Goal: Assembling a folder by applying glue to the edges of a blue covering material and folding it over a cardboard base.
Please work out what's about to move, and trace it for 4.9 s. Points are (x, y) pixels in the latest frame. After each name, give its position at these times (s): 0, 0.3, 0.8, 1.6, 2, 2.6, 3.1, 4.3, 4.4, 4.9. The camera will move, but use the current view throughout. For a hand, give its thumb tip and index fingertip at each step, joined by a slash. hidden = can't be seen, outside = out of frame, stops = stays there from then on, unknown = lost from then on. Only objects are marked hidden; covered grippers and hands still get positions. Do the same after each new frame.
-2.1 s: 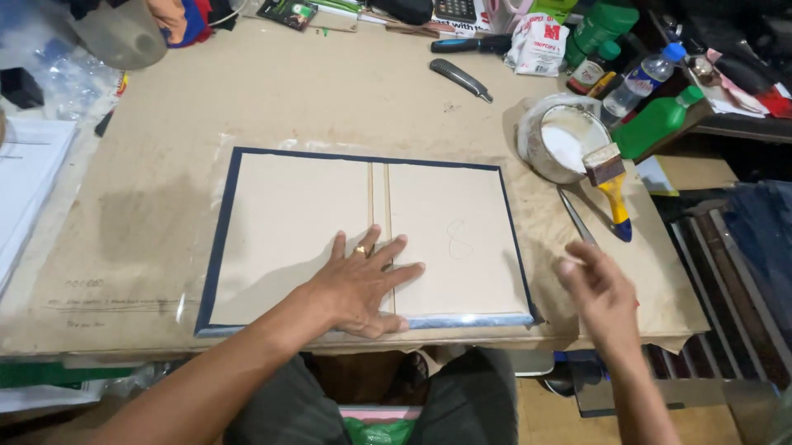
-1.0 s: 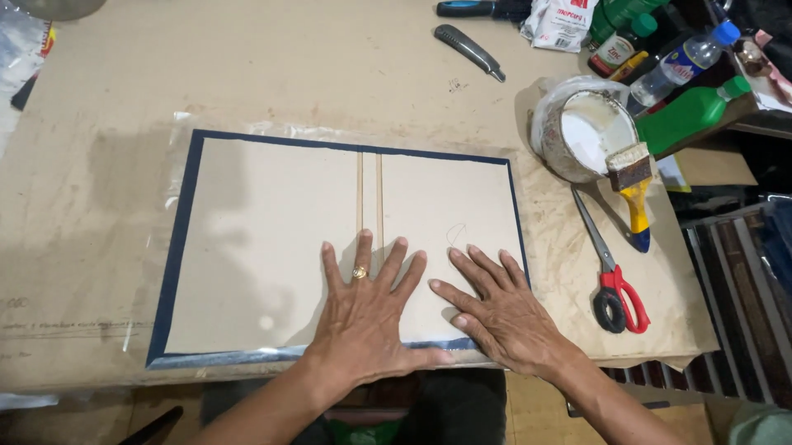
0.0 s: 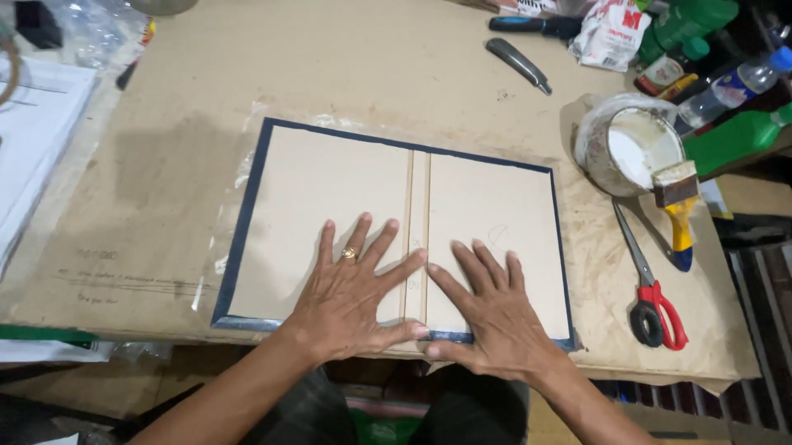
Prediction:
left hand: (424, 332)/(425, 252) (413, 333)/(407, 244) (360, 327)/(360, 245) (306, 318)/(304, 242) (258, 323)/(249, 231) (259, 306)/(257, 240) (220, 296)/(241, 249) (418, 340)/(409, 253) (414, 329)/(407, 254) (396, 331)/(386, 262)
right hand: (429, 353)/(430, 264) (442, 307)/(428, 268) (366, 337)/(356, 263) (311, 331)/(308, 254) (316, 322)/(310, 255) (320, 321)/(312, 256) (321, 317)/(313, 255) (462, 304)/(460, 253) (489, 288)/(483, 245) (429, 337)/(458, 272)

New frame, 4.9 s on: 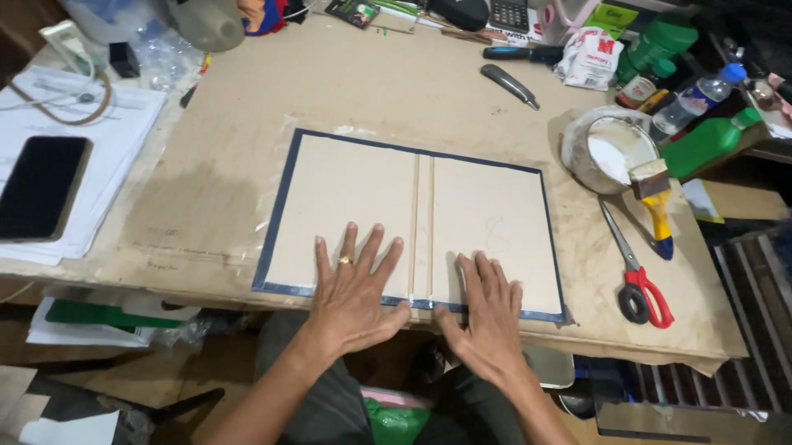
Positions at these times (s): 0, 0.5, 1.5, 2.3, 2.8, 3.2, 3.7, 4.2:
cardboard folder with blue edging: (416, 226) (416, 226) (416, 226) (413, 235) (390, 240) (325, 234) (413, 275) (416, 281)
red and black scissors: (634, 272) (634, 272) (634, 272) (634, 272) (634, 272) (634, 272) (642, 306) (596, 402)
left hand: (408, 305)/(399, 238) (411, 294)/(399, 237) (332, 266)/(332, 222) (370, 149)/(369, 129) (310, 159)/(303, 152) (241, 333)/(237, 321) (471, 387)/(468, 375) (445, 380)/(444, 379)
right hand: (438, 306)/(462, 254) (431, 289)/(449, 252) (440, 279)/(443, 244) (451, 420)/(436, 398) (349, 338)/(315, 365) (542, 275)/(536, 269) (640, 330)/(660, 337) (597, 413)/(575, 399)

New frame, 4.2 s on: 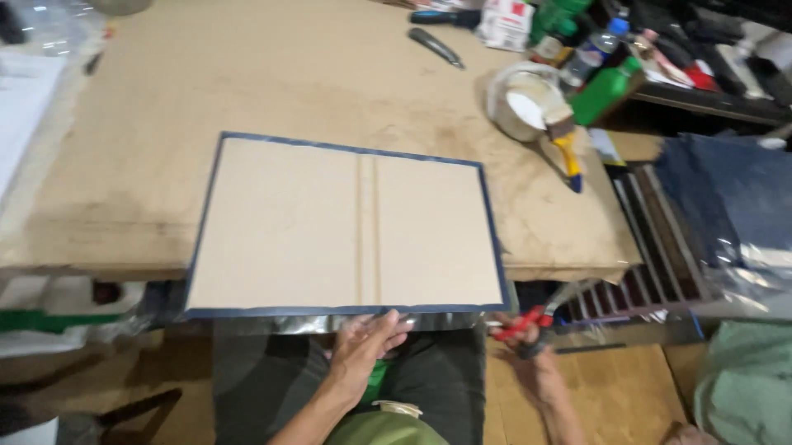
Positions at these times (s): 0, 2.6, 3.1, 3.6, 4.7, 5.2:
cardboard folder with blue edging: (359, 229) (375, 216) (375, 216) (375, 216) (394, 216) (395, 214)
red and black scissors: (530, 321) hidden hidden hidden (495, 355) (488, 357)
left hand: (396, 316)/(396, 318) (215, 317)/(232, 314) (326, 333)/(320, 353) (436, 326)/(448, 328) (499, 296)/(515, 312) (535, 311)/(524, 313)

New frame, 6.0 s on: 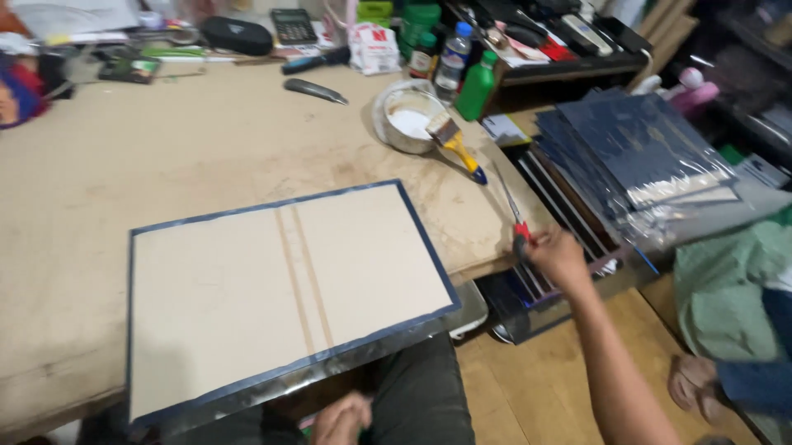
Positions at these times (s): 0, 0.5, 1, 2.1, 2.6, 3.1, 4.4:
red and black scissors: (520, 227) (509, 198) stops
left hand: (357, 409)/(367, 421) (343, 409)/(359, 430) (309, 350)/(317, 393) (400, 401)/(411, 405) (376, 412)/(376, 426) (373, 397)/(388, 420) (366, 379)/(365, 375)
right hand: (517, 247)/(529, 250) (499, 226)/(502, 231) (342, 402)/(328, 384) (386, 401)/(372, 408) (360, 437)/(347, 401) (347, 402)/(347, 395) (396, 401)/(381, 367)

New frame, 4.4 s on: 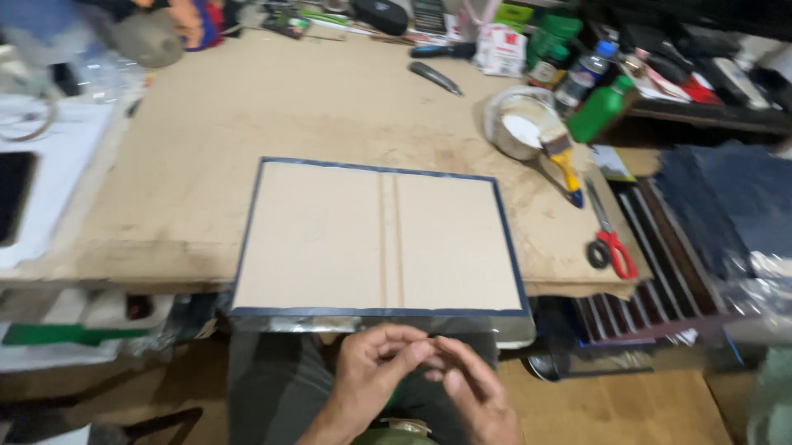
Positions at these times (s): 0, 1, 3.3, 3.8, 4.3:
cardboard folder with blue edging: (385, 237) (385, 237) (372, 263) (393, 247) (397, 240)
left hand: (427, 346)/(426, 343) (449, 381)/(460, 372) (236, 372)/(236, 354) (270, 321)/(264, 305) (248, 312)/(249, 315)
right hand: (450, 375)/(440, 342) (463, 371)/(461, 359) (539, 336)/(523, 321) unknown

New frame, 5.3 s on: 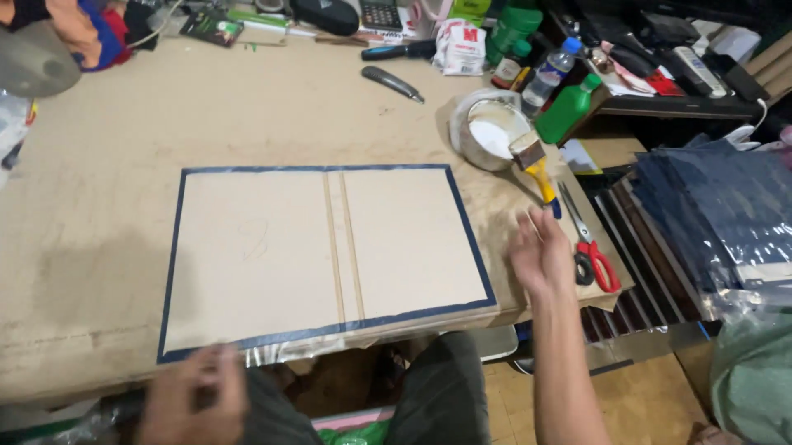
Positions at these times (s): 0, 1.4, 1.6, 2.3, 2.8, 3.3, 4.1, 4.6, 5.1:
yellow-handled glue brush: (537, 171) (525, 111) (520, 113) (549, 117) (544, 126) (525, 141) (561, 128) (587, 241) (571, 334)
left hand: (228, 356)/(223, 358) (472, 121)/(474, 123) (480, 113)/(478, 112) (478, 108)/(477, 116) (474, 106)/(476, 116) (473, 108)/(473, 120) (470, 109)/(471, 121) (472, 104)/(464, 102) (378, 318)/(359, 256)
right hand: (546, 210)/(532, 209) (511, 116)/(513, 115) (508, 121)/(512, 119) (545, 104)/(544, 114) (537, 125)/(543, 134) (510, 147)/(524, 148) (543, 130)/(544, 131) (607, 228)/(583, 235) (551, 345)/(554, 327)

